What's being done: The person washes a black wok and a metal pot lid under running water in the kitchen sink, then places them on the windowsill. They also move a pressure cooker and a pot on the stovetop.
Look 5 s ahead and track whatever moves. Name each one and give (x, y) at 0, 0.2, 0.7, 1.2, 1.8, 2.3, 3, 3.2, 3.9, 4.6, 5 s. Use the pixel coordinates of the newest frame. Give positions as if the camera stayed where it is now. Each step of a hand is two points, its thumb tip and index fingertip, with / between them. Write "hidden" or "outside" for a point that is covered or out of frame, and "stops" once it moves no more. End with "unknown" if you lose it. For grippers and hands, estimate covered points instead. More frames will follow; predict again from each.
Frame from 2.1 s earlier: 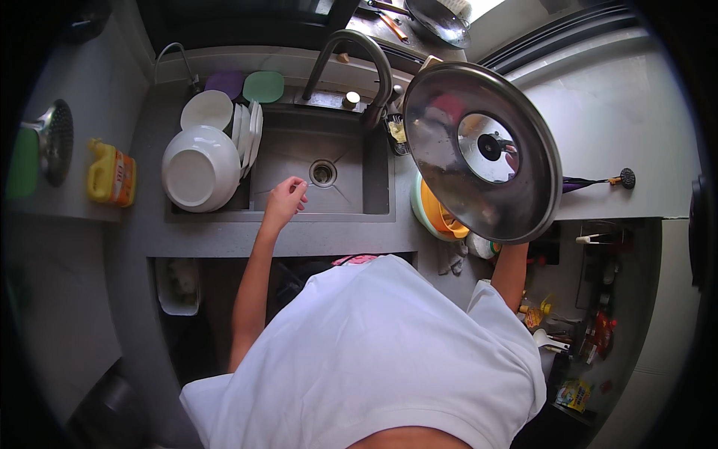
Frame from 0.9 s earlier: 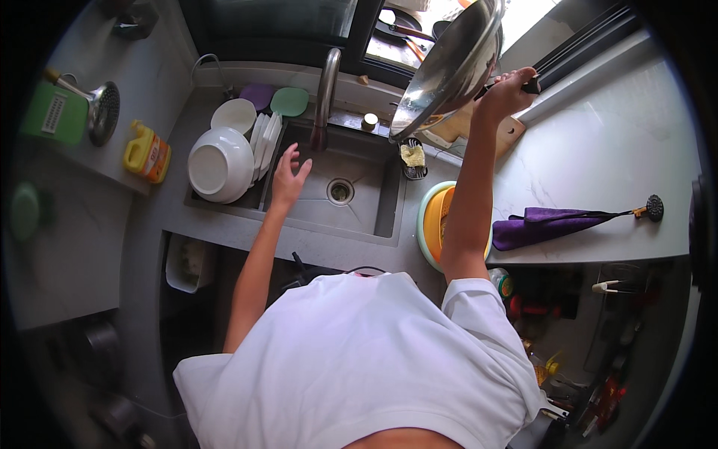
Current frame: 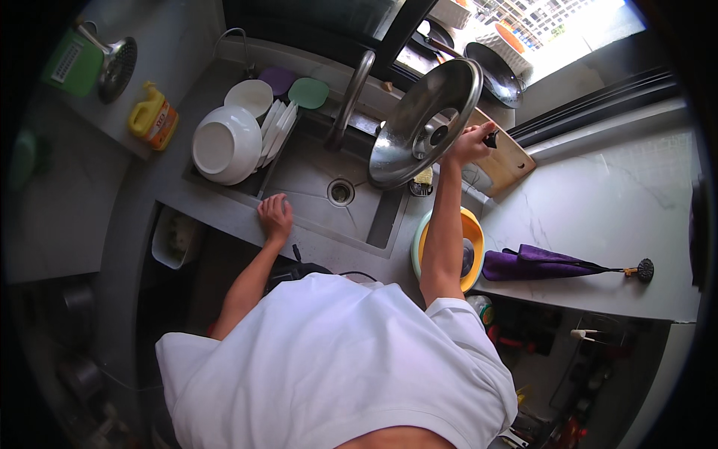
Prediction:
steel pot lid with glass center: (426, 123) (431, 121) (442, 139) (423, 155) (452, 165) (419, 183) (461, 125) (521, 68) (502, 64) (491, 69) (493, 76)
left hand: (286, 201)/(283, 194) (288, 201)/(287, 197) (288, 198)/(286, 198) (347, 149)/(358, 168) (387, 165)/(393, 173) (406, 189)/(416, 197) (438, 116)/(446, 159) (350, 154)/(364, 181) (291, 210)/(283, 203) (297, 204)/(293, 209) (296, 196)/(291, 204)
right hand: (494, 124)/(478, 132) (497, 127)/(476, 137) (474, 147)/(465, 146) (454, 176)/(450, 166) (476, 189)/(475, 181) (442, 218)/(448, 214) (449, 167)/(457, 166) (488, 108)/(493, 117) (513, 63)/(514, 66) (511, 61)/(503, 65) (516, 79)/(520, 76)

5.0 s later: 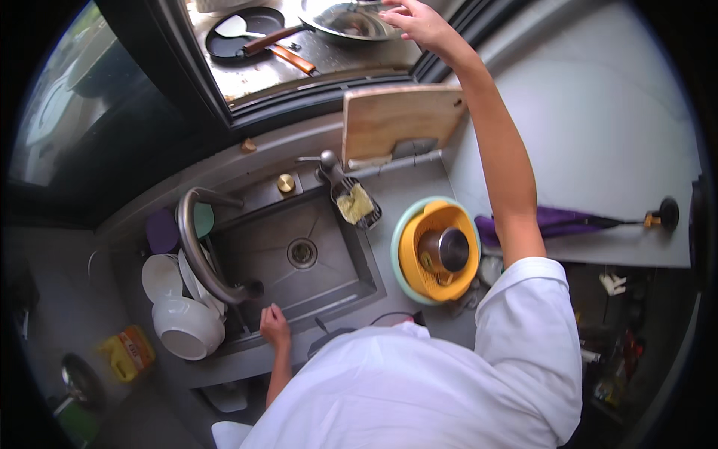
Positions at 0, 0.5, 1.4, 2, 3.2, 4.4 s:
grey cleaning cloth: (476, 294) (476, 294) (476, 294) (455, 284) (448, 418) (483, 401)
left hand: (273, 306)/(276, 313) (287, 306)/(288, 310) (285, 385)/(283, 383) (284, 391)/(283, 387) (396, 334)/(400, 331) outside
right hand: (380, 16)/(381, 2) (440, 344)/(444, 333) (426, 305)/(420, 298) (440, 277)/(457, 267) (446, 418)/(449, 416) outside

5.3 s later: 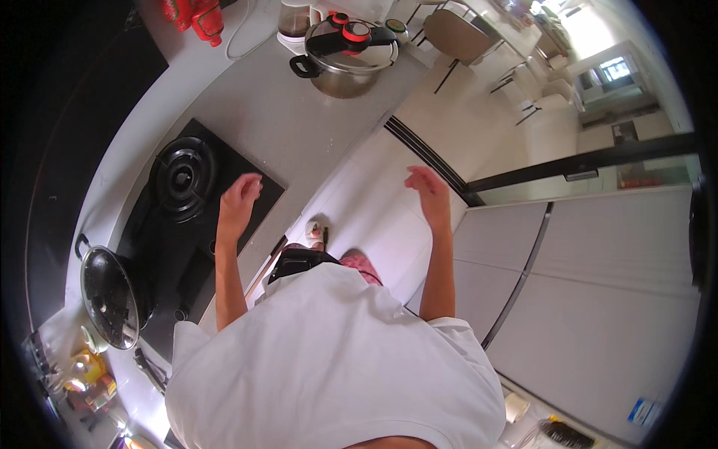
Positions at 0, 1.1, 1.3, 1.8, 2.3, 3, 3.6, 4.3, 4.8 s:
steel pressure cooker with red knobs: (348, 56) (328, 62) (305, 64) (186, 133) (193, 130) (292, 93) (310, 94) stops
left hand: (257, 180)/(259, 176) (280, 61)/(271, 79) (250, 73)/(234, 96) (123, 178)/(130, 184) (136, 184)/(142, 196) (241, 118)/(234, 136) (262, 105)/(252, 121) (167, 360)/(160, 364) (161, 357)/(153, 361)
right hand: (417, 176)/(410, 170) (364, 34)/(363, 36) (346, 31)/(340, 29) (226, 71)/(224, 73) (228, 68)/(224, 67) (328, 48)/(320, 46) (348, 58)/(341, 56) (192, 127)/(182, 125) (92, 222)/(99, 216)

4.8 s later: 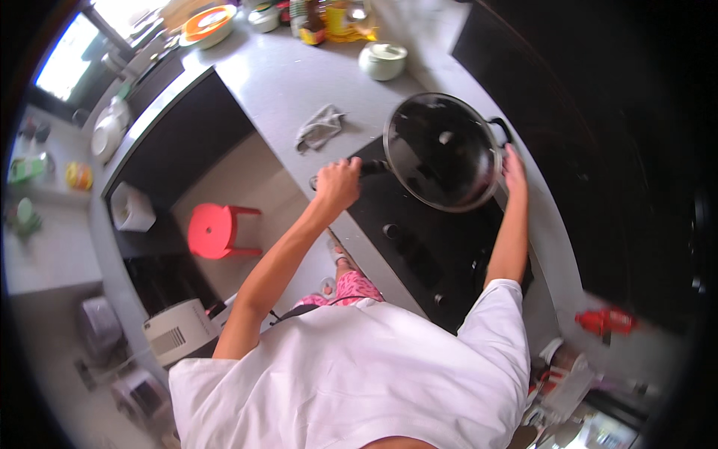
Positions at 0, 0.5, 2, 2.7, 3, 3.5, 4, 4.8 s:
grey cleaning cloth: (320, 128) (320, 128) (320, 128) (308, 128) (266, 128) (249, 72) (184, 61) (196, 74)
black wok with glass lid: (443, 152) (428, 142) (285, 84) (290, 73) (289, 68) (282, 60) stops
left hand: (354, 182)/(351, 167) (320, 164)/(318, 155) (209, 116)/(211, 113) (225, 86)/(227, 84) (236, 81)/(240, 79) (241, 77)/(248, 67) (148, 85)/(148, 87) (174, 66)/(175, 61)
right hand: (505, 144)/(502, 148) (509, 145)/(499, 145) (360, 76)/(357, 77) (297, 138)/(316, 129) (265, 122)/(281, 122) (235, 91)/(246, 85) (186, 73)/(187, 66) (208, 72)/(211, 71)

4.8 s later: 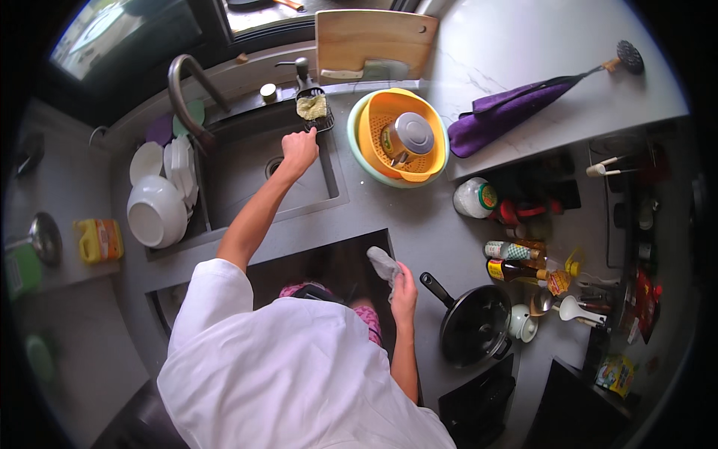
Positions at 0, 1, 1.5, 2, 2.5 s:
grey cleaning cloth: (384, 266) (213, 273) (131, 288) (151, 343) (129, 263)
left hand: (311, 145)/(313, 131) (237, 353)/(238, 352) (210, 376)/(210, 375) (227, 379)/(231, 377) (241, 388)/(245, 386)
right hand: (400, 274)/(399, 264) (214, 273)/(213, 261) (143, 304)/(128, 290) (162, 347)/(151, 345) (142, 283)/(131, 269)

